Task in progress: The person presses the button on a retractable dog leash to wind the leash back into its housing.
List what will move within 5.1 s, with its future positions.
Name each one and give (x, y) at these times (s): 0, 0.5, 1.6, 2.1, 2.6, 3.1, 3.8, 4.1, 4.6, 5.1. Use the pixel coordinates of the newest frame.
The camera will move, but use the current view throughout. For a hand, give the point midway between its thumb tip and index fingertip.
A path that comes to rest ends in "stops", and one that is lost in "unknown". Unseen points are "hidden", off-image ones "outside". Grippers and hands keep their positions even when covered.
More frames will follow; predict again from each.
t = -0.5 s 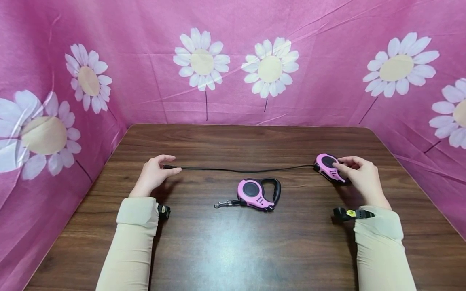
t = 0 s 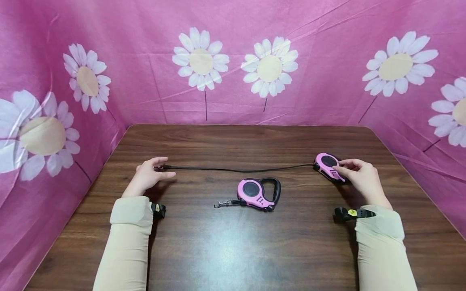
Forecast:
pink retractable dog leash: (331, 167) (331, 167) (331, 167) (331, 167) (334, 165) (335, 160) (336, 152) stops
left hand: (173, 166) (171, 168) (168, 174) (164, 184) (164, 178) (166, 165) (157, 154) (154, 154) (149, 153) (149, 152)
right hand: (344, 166) (344, 169) (343, 179) (344, 182) (343, 177) (349, 168) (353, 158) (356, 159) (354, 161) (358, 156)

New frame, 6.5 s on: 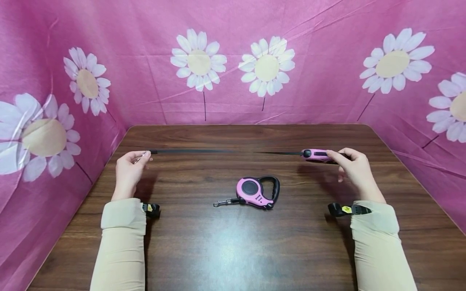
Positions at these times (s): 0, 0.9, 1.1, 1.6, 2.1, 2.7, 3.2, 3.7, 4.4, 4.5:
pink retractable dog leash: (320, 156) (316, 157) (315, 157) (313, 157) (312, 158) stops
left hand: (150, 152) (160, 153) (162, 155) (166, 155) (171, 157) (176, 160) (180, 162) stops
right hand: (338, 157) (331, 161) (330, 161) (328, 161) (327, 161) stops

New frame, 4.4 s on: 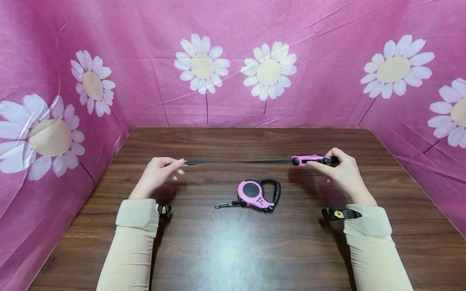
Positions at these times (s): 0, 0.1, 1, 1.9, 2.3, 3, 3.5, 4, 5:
pink retractable dog leash: (310, 161) (310, 161) (308, 162) (302, 163) (299, 163) (296, 164) (293, 164) (289, 164) (283, 164)
left hand: (186, 165) (186, 165) (189, 168) (191, 169) (192, 170) (195, 170) (195, 171) (196, 172) (203, 170)
right hand: (325, 165) (325, 165) (322, 165) (315, 166) (313, 166) (310, 167) (307, 168) (304, 168) (298, 169)

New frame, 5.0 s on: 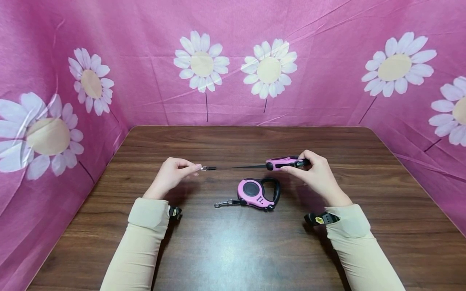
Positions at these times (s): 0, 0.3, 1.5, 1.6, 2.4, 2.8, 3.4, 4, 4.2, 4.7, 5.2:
pink retractable dog leash: (283, 163) (282, 163) (275, 163) (274, 163) (271, 165) (268, 166) (264, 168) (262, 168) (261, 168) (258, 166) (256, 162)
left hand: (203, 169) (206, 169) (212, 166) (212, 166) (218, 169) (219, 170) (222, 172) (226, 174) (227, 174) (228, 172) (229, 167)
right hand: (299, 168) (297, 168) (290, 171) (290, 171) (285, 173) (282, 175) (278, 177) (276, 179) (275, 179) (271, 175) (271, 171)

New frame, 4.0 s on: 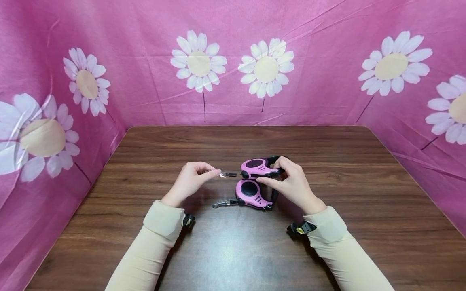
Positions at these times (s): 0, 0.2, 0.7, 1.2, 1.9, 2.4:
pink retractable dog leash: (259, 168) (259, 168) (255, 166) (253, 161) (251, 163) (250, 164)
left hand: (223, 174) (225, 174) (225, 172) (227, 167) (228, 173) (229, 183)
right hand: (274, 179) (273, 178) (269, 175) (269, 171) (265, 171) (266, 174)

